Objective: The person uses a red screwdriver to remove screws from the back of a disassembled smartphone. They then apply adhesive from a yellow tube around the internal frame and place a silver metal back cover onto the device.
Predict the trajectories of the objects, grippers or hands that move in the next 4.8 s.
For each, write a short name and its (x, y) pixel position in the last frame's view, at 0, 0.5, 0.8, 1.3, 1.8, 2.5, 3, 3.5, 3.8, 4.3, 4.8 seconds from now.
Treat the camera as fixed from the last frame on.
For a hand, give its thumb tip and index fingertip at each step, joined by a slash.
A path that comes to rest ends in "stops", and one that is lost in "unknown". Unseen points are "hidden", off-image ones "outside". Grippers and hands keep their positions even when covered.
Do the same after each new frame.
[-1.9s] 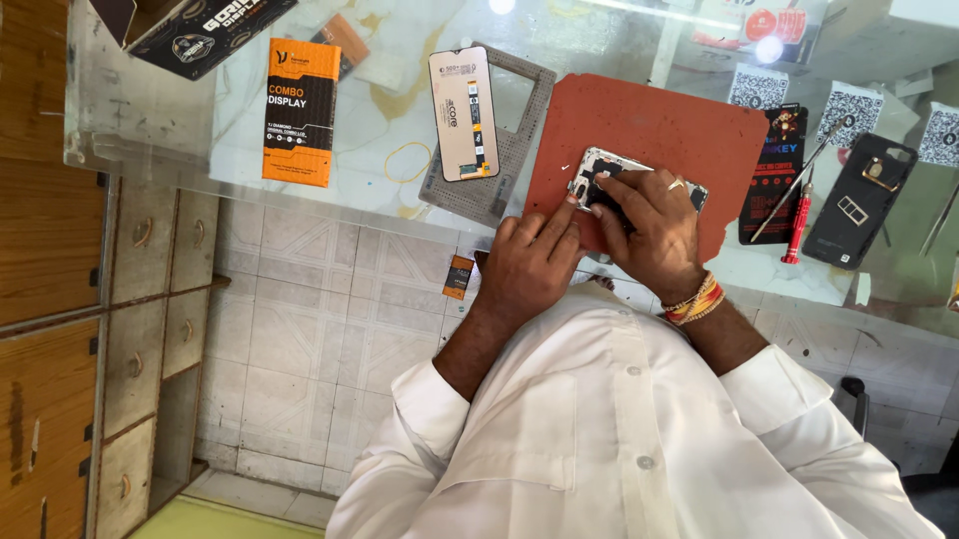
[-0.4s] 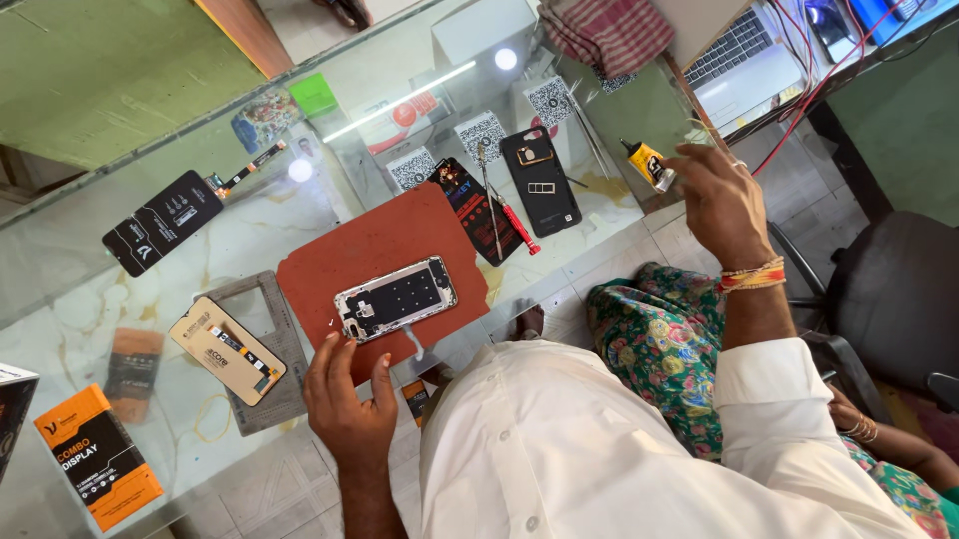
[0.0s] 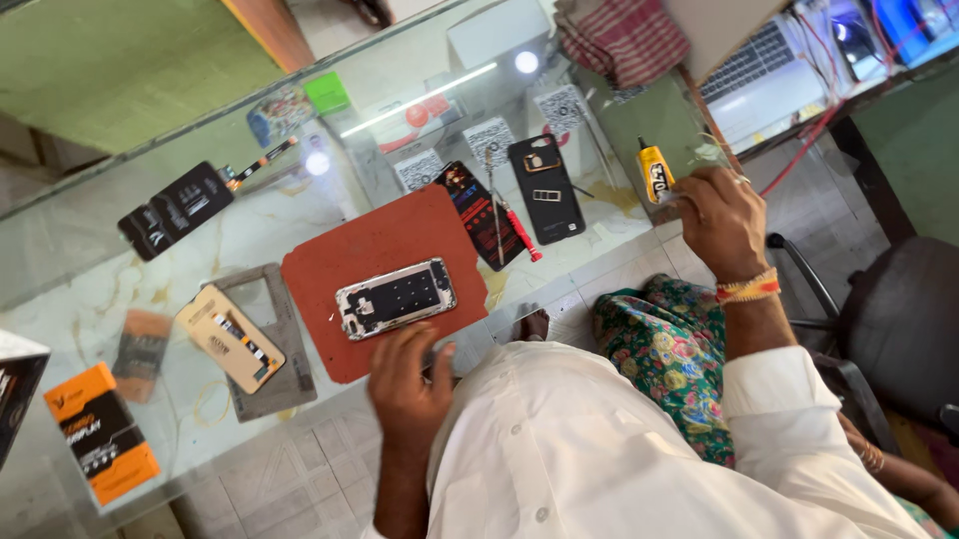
yellow adhesive tube: (655, 174) (500, 262) (468, 281) (445, 270) (469, 275) (448, 254) (357, 305) (357, 316) stops
left hand: (448, 343)/(433, 331) (510, 297)/(502, 267) (467, 298)/(476, 285) (449, 293)/(459, 288) (466, 298)/(480, 288) (488, 342)/(431, 291) (499, 310)/(446, 269) (501, 313)/(444, 270) stops
right hand: (678, 197)/(678, 184) (511, 295)/(503, 288) (470, 309)/(469, 304) (470, 309)/(443, 306) (468, 310)/(476, 276) (457, 254)/(457, 247) (373, 286)/(352, 293) (365, 293)/(348, 299) (364, 294)/(349, 301) (361, 291)/(350, 300) (358, 296)/(344, 306)

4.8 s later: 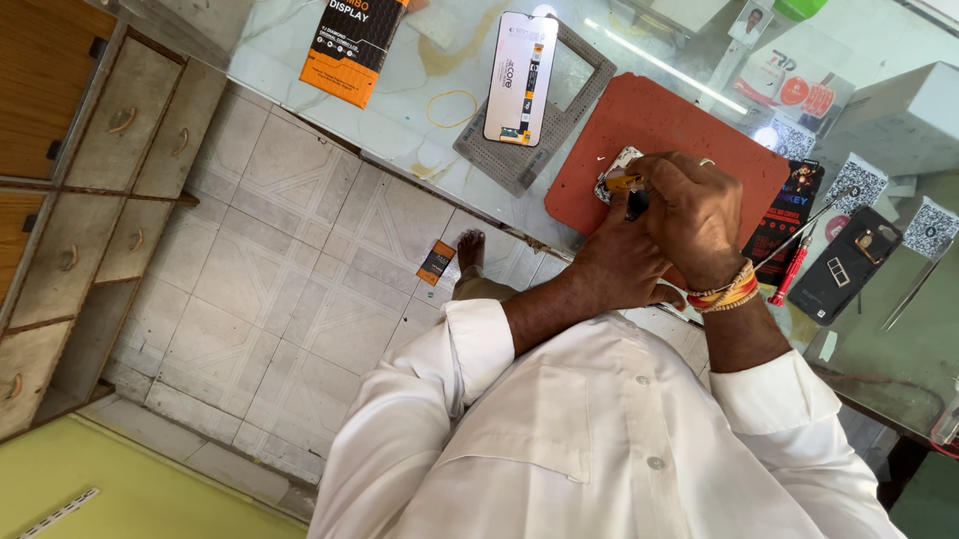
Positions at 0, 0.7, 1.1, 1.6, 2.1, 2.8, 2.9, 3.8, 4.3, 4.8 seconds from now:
yellow adhesive tube: (625, 181) (627, 177) (632, 173) (638, 163) (650, 150) (671, 143) (670, 143) (681, 149) (692, 161) (700, 173)
left hand: (681, 307)/(683, 229) (681, 304)/(689, 226) (679, 304)/(693, 228) (683, 306)/(704, 227) (682, 309)/(704, 227) (677, 322)/(700, 227) (674, 322)/(700, 226) (678, 318)/(684, 220) stops
right hand: (651, 172)/(638, 167) (659, 172)/(645, 163) (661, 164)/(648, 160) (671, 156)/(658, 150) (675, 143)/(667, 140) (696, 139)/(688, 131) (694, 139)/(687, 133) (711, 144)/(702, 138) (716, 156)/(710, 148) (727, 167)/(720, 157)

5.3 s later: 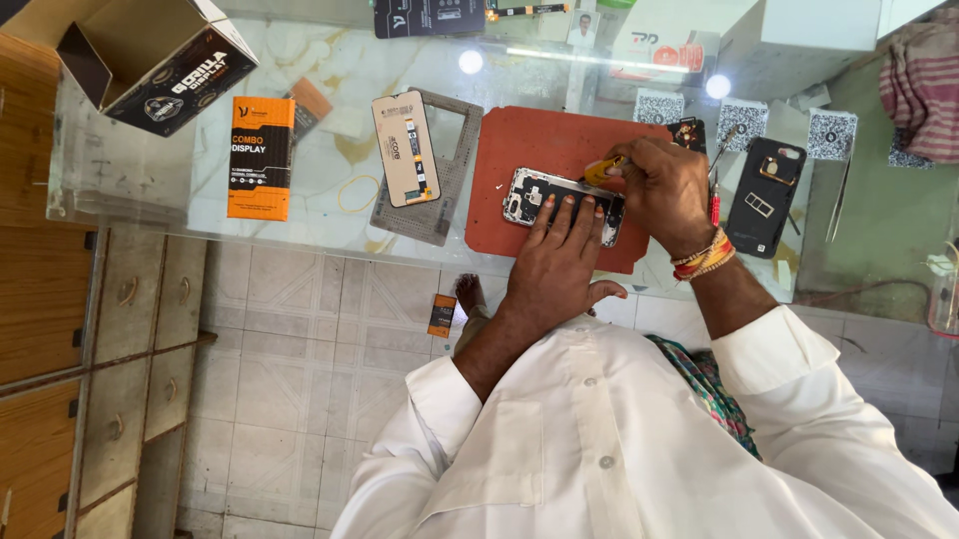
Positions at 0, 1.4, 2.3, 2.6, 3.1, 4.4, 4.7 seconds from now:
yellow adhesive tube: (604, 169) (635, 183) (647, 200) (643, 209) (631, 231) (619, 256) (617, 258)
left hand: (626, 294)/(595, 210) (628, 297)/(595, 215) (622, 284)/(596, 214) (578, 232)/(590, 208) (568, 221)/(574, 215) stops
right hand: (624, 155)/(614, 152) (659, 173)/(649, 170) (671, 197)/(659, 190) (664, 214)/(658, 205) (644, 243)/(641, 231) (631, 266)/(629, 254) (625, 270)/(627, 260)

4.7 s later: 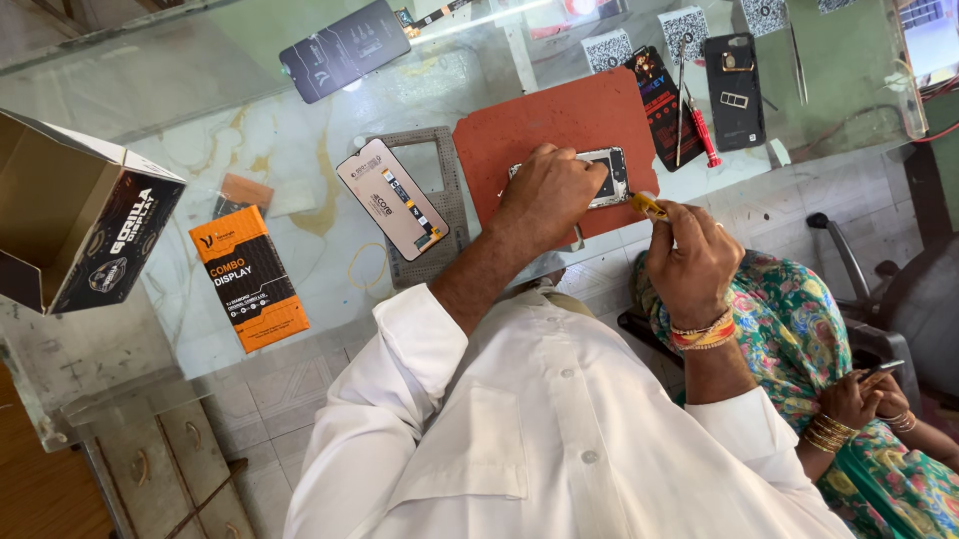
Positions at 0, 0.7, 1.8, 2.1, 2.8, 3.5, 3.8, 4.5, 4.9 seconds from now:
yellow adhesive tube: (649, 207) (615, 219) (554, 223) (556, 226) (563, 224) (582, 221) (589, 223) (609, 219) (622, 217)
left hand: (574, 191)/(580, 184) (572, 185)/(578, 177) (579, 171)/(576, 167) (575, 172)/(572, 170) (575, 177)/(572, 173) (574, 177)/(570, 177) (575, 176)/(572, 176) (563, 185)/(559, 183) (561, 188)/(557, 188)
right hand: (661, 213)/(661, 204) (617, 220)/(625, 208) (559, 224)/(565, 212) (564, 226)/(566, 216) (582, 228)/(575, 216) (602, 225)/(596, 213) (608, 226)/(602, 214) (626, 223)/(624, 214) (641, 221)/(637, 211)

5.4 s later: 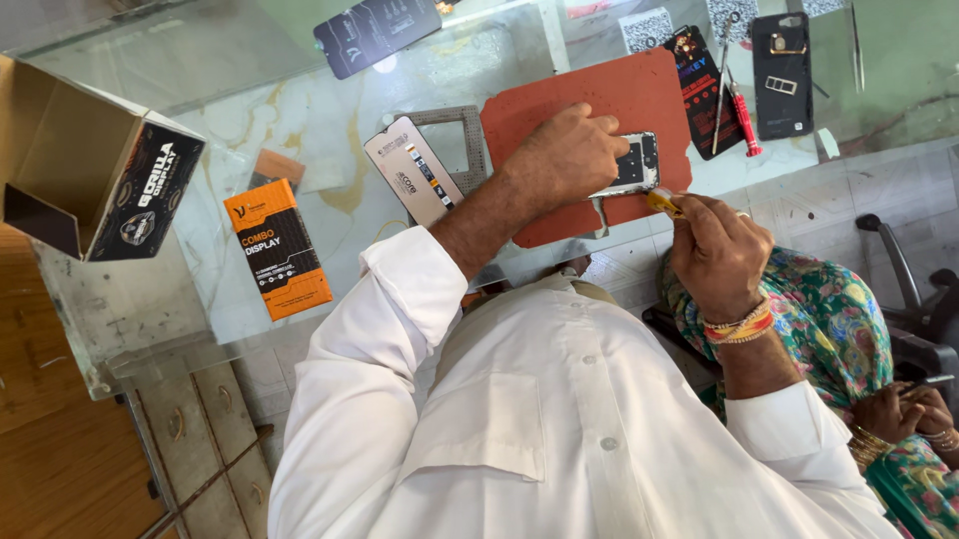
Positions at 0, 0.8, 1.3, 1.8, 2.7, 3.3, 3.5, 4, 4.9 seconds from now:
yellow adhesive tube: (664, 204) (681, 199) (729, 190) (784, 158) (765, 106) (590, 159) (584, 156) (578, 154) (628, 121)
left hand: (590, 173)/(585, 174) (587, 175)/(582, 177) (594, 187)/(599, 170) (577, 251)/(569, 222) (562, 248)/(551, 231) (573, 243)/(558, 235) (576, 241)/(559, 234) (584, 239)/(562, 231) (549, 194)/(543, 176)
right hand: (683, 210)/(678, 197) (695, 205)/(695, 194) (735, 194)/(745, 185) (790, 156)/(786, 155) (778, 103)/(774, 102) (599, 155)/(603, 139) (592, 150)/(595, 134) (585, 148)/(588, 131) (631, 117)/(637, 98)

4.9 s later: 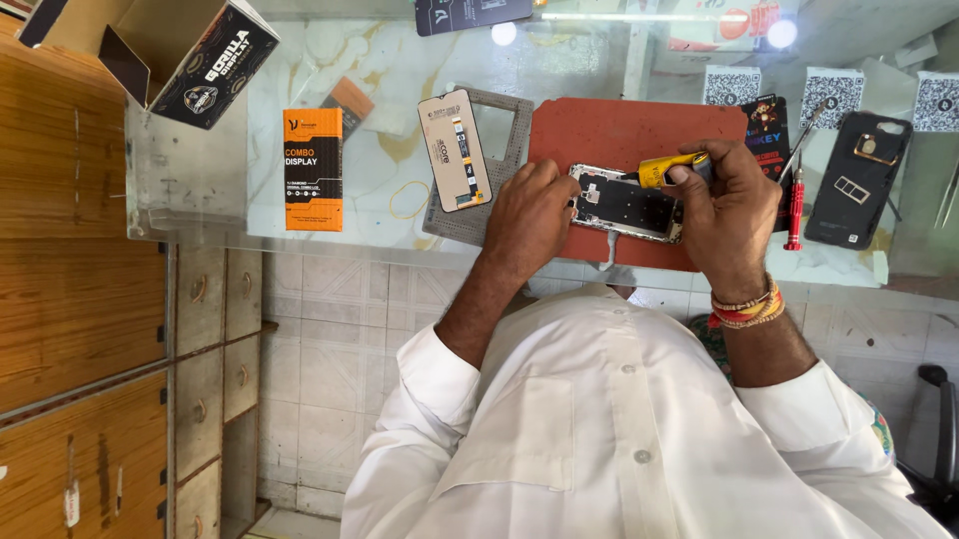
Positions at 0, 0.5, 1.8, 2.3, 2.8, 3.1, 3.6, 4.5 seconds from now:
yellow adhesive tube: (670, 169) (673, 170) (594, 201) (593, 198) (600, 188) (603, 200) (594, 207) (686, 152)
left hand: (573, 212)/(574, 193) (572, 211)/(571, 190) (491, 237)/(480, 239) (488, 239)/(477, 241) (483, 240)/(472, 242) (481, 240)/(468, 242) stops
right hand: (675, 166)/(688, 150) (681, 166)/(692, 152) (612, 196)/(610, 187) (619, 192)/(606, 185) (627, 183)/(619, 176) (628, 194)/(618, 187) (618, 194)/(604, 189) (695, 152)/(706, 140)

